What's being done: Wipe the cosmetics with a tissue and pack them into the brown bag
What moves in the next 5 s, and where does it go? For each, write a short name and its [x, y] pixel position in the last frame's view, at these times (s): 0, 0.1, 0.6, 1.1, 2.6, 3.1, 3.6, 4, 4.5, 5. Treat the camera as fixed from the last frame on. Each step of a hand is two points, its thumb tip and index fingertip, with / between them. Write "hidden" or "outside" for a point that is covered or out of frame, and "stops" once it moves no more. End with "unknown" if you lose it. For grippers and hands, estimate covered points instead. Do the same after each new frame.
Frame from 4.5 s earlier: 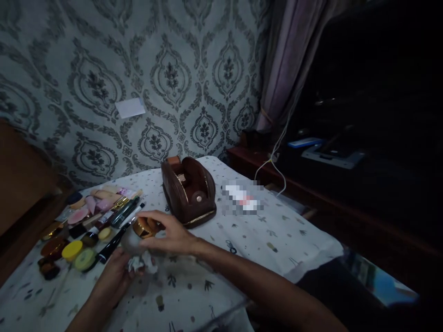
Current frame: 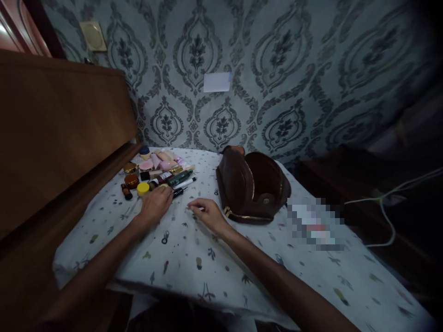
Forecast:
frosted jar with gold lid: [130, 168] [130, 168] [130, 168] [130, 168] [130, 168] [129, 170] [131, 163] [176, 182] [185, 202] [176, 208]
long black cosmetic pen: [176, 193] [176, 192] [179, 199] [182, 205] [167, 194] stops
amber jar: [132, 181] [132, 181] [132, 181] [132, 181] [132, 181] [132, 181] [132, 181] [132, 181] [133, 180] [132, 168]
left hand: [173, 195]/[172, 197] [172, 197]/[169, 196] [171, 203]/[171, 201] [185, 206]/[188, 198] [174, 202]/[181, 197] [176, 201]/[183, 196] [173, 199]/[179, 194] [169, 197]/[175, 193] [136, 181]/[135, 174] [141, 175]/[141, 172]
right hand: [192, 208]/[187, 207] [188, 202]/[185, 201] [195, 202]/[194, 193] [193, 207]/[190, 205] [180, 181]/[178, 180] [123, 170]/[130, 166] [126, 160]/[130, 156] [171, 180]/[174, 173] [181, 202]/[183, 190] [177, 217]/[174, 197]

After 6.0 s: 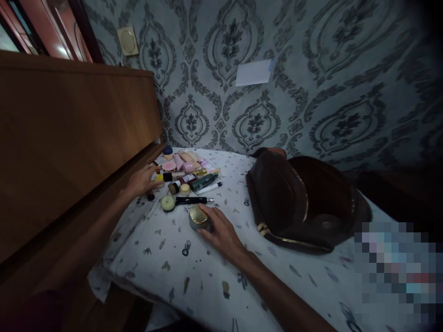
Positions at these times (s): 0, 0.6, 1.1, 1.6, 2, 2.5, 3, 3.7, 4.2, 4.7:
frosted jar with gold lid: [199, 217] [199, 217] [203, 218] [208, 221] [201, 219] [201, 219] [206, 219] [211, 222] [208, 222] [207, 220]
crumpled white tissue: hidden hidden [189, 201] [205, 211] [192, 206] [197, 205] [204, 212] [198, 218] [197, 212] [196, 212]
left hand: [164, 182]/[162, 172] [184, 202]/[184, 197] [196, 202]/[196, 200] [210, 208]/[207, 212] [195, 197]/[195, 207] [197, 198]/[199, 207] [203, 208]/[209, 213] [206, 219]/[206, 221] [207, 214]/[200, 209] [208, 217]/[194, 203]
right hand: [200, 229]/[198, 205] [198, 229]/[197, 205] [199, 228]/[203, 203] [199, 226]/[202, 216] [196, 229]/[200, 212] [198, 229]/[202, 211] [199, 228]/[206, 208] [201, 229]/[205, 216] stops

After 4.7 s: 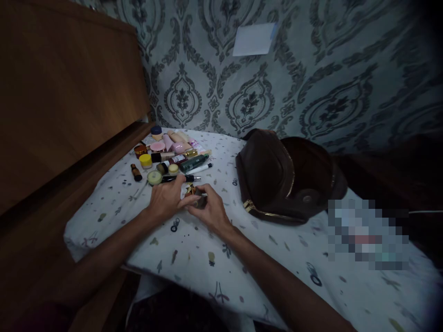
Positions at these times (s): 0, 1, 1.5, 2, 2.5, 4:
frosted jar with gold lid: [197, 196] [201, 191] [192, 199] [192, 200] [187, 198] [200, 203]
crumpled white tissue: [186, 191] [191, 189] [190, 192] [189, 196] hidden [200, 195]
left hand: [198, 195]/[184, 182] [194, 193]/[198, 184] [188, 180]/[188, 190] [188, 186]/[188, 190] [185, 176]/[182, 188] [191, 198]/[205, 195]

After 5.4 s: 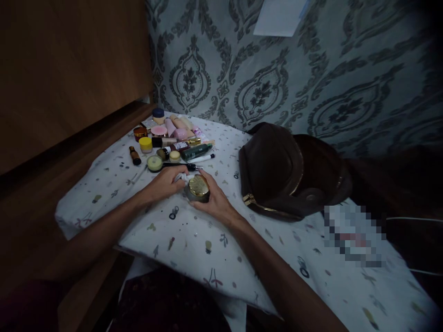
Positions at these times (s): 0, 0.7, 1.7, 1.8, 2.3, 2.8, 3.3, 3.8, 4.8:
frosted jar with gold lid: [198, 188] [200, 189] [202, 185] [203, 183] [205, 185] [204, 186] [196, 186] [205, 182] [197, 185]
crumpled white tissue: [183, 179] [182, 178] [184, 179] [185, 178] [190, 179] [194, 183] [186, 179] [200, 177] [182, 185]
left hand: [182, 182]/[188, 180] [184, 182]/[189, 178] [187, 186]/[196, 173] [189, 185]/[196, 174] [196, 186]/[200, 171] [200, 191]/[202, 172] [195, 178]/[192, 178] [198, 191]/[209, 178] [192, 165]/[186, 182]
right hand: [189, 201]/[196, 170] [193, 203]/[201, 165] [193, 198]/[198, 178] [195, 196]/[200, 176] [198, 194]/[200, 168] [194, 194]/[210, 161] [190, 195]/[196, 166] [194, 188]/[202, 169] [189, 195]/[194, 172]

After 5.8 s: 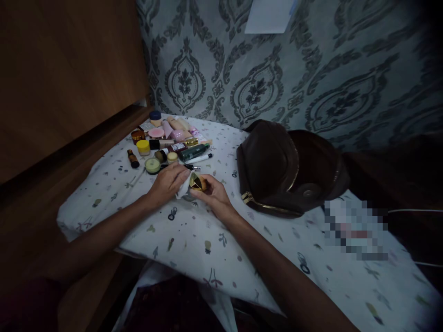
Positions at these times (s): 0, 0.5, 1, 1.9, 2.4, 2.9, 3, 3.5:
crumpled white tissue: [184, 187] [186, 180] [187, 183] [194, 186] stops
left hand: [190, 171]/[186, 179] [193, 173]/[187, 180] [195, 167]/[190, 177] [198, 202]/[206, 168] [200, 200]/[208, 174] [200, 198]/[205, 172] [200, 197]/[206, 173] [201, 201]/[207, 175]
right hand: [190, 191]/[194, 179] [190, 196]/[191, 173] [197, 203]/[199, 179] [206, 195]/[205, 171] [207, 188]/[204, 178] [206, 193]/[205, 172] [206, 192]/[205, 172] [207, 185]/[204, 180]

